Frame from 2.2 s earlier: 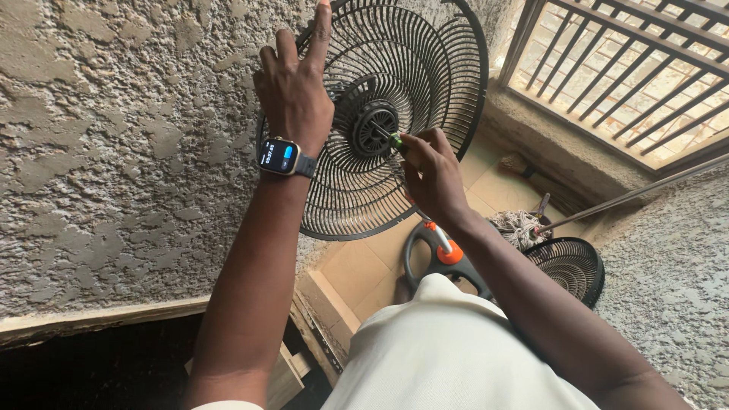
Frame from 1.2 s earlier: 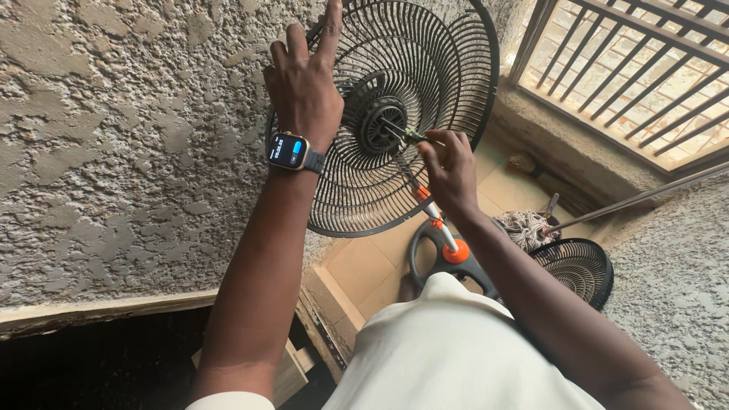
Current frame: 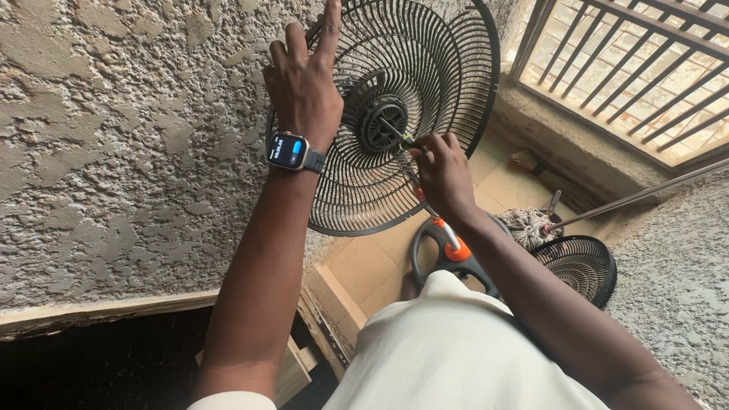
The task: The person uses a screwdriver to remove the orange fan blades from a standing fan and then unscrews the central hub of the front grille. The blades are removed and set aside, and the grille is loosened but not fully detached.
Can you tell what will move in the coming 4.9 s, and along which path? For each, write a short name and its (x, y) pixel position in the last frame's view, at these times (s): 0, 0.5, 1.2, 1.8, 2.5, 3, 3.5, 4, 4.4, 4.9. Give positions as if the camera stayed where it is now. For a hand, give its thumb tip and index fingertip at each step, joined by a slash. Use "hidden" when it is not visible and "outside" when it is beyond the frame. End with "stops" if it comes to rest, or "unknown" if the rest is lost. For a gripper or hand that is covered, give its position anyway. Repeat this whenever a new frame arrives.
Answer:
right hand: (413, 150)/(419, 141) (415, 157)/(426, 138) (420, 149)/(424, 128) (411, 148)/(413, 126) (430, 136)/(429, 129) (417, 145)/(422, 125) (416, 158)/(413, 135) (424, 148)/(420, 136) (423, 142)/(427, 129) (413, 161)/(407, 140)

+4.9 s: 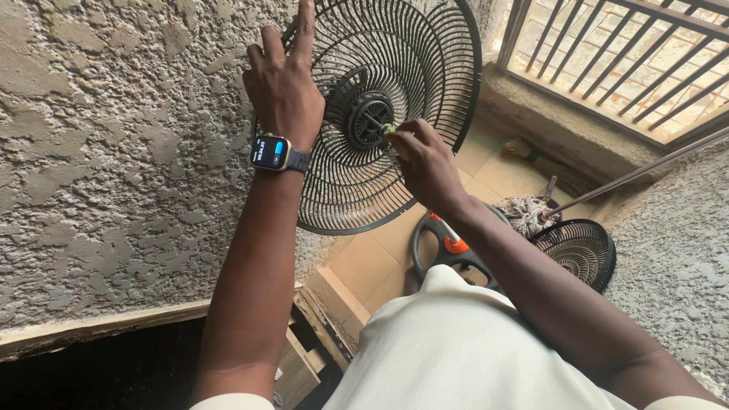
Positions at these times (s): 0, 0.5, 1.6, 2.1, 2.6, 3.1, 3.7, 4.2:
right hand: (398, 154)/(390, 134) (403, 146)/(398, 132) (412, 127)/(417, 119) (409, 142)/(416, 120) (399, 156)/(391, 135) (395, 152)/(388, 129) (405, 144)/(405, 125) (415, 152)/(402, 123)

